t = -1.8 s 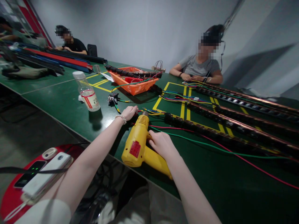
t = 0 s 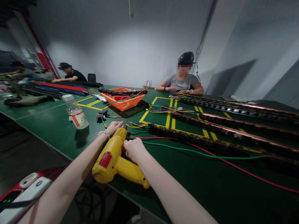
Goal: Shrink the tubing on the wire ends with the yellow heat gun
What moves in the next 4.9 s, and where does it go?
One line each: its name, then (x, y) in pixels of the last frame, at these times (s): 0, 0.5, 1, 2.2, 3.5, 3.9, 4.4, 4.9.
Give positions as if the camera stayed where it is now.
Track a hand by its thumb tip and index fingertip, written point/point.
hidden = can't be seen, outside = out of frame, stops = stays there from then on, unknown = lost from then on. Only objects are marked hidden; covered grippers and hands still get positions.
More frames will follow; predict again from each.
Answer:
yellow heat gun: (111, 158) (127, 161) (145, 156) (119, 161) (145, 157) (141, 164) (120, 165) (117, 163)
left hand: (124, 122)/(120, 129) (125, 123)/(119, 131) (126, 123)/(119, 131) (127, 122)/(121, 130) (127, 122)/(128, 124) (128, 122)/(126, 128) stops
right hand: (127, 150)/(126, 147) (140, 152)/(139, 149) (155, 149)/(154, 147) (131, 152)/(131, 150) (155, 150)/(155, 149) (150, 155)/(150, 154) (132, 154)/(133, 151) (130, 154)/(131, 151)

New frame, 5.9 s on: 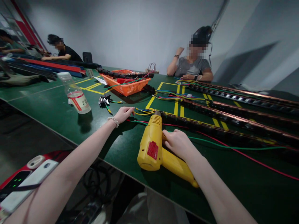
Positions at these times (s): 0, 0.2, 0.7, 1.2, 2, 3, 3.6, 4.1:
yellow heat gun: (153, 146) (152, 146) (136, 150) (121, 148) (153, 144) (134, 144) (121, 144) (141, 146)
left hand: (135, 107)/(134, 115) (135, 107)/(134, 115) (133, 106)/(134, 114) (133, 105)/(132, 114) (133, 106)/(134, 114) (131, 105)/(129, 115) stops
right hand: (165, 139)/(164, 137) (166, 139)/(164, 137) (148, 141)/(147, 137) (135, 139)/(135, 135) (165, 138)/(164, 137) (145, 138)/(144, 135) (135, 137)/(135, 133) (153, 140)/(152, 138)

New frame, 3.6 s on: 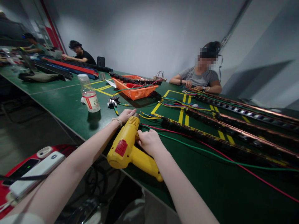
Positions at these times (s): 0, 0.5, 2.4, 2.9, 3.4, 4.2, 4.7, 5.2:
yellow heat gun: (125, 145) (144, 149) (151, 149) (150, 149) (150, 148) (152, 149) (152, 150) (140, 147)
right hand: (139, 140)/(139, 136) (156, 145)/(155, 142) (165, 146)/(163, 142) (166, 145)/(162, 142) (165, 145)/(162, 142) (164, 146)/(163, 144) (166, 145)/(163, 143) (153, 141)/(152, 139)

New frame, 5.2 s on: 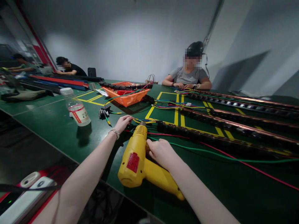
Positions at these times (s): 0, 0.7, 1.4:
yellow heat gun: (136, 158) (122, 158) (145, 158)
right hand: (149, 149)/(148, 146) (139, 148)/(138, 144) (159, 151)/(159, 150)

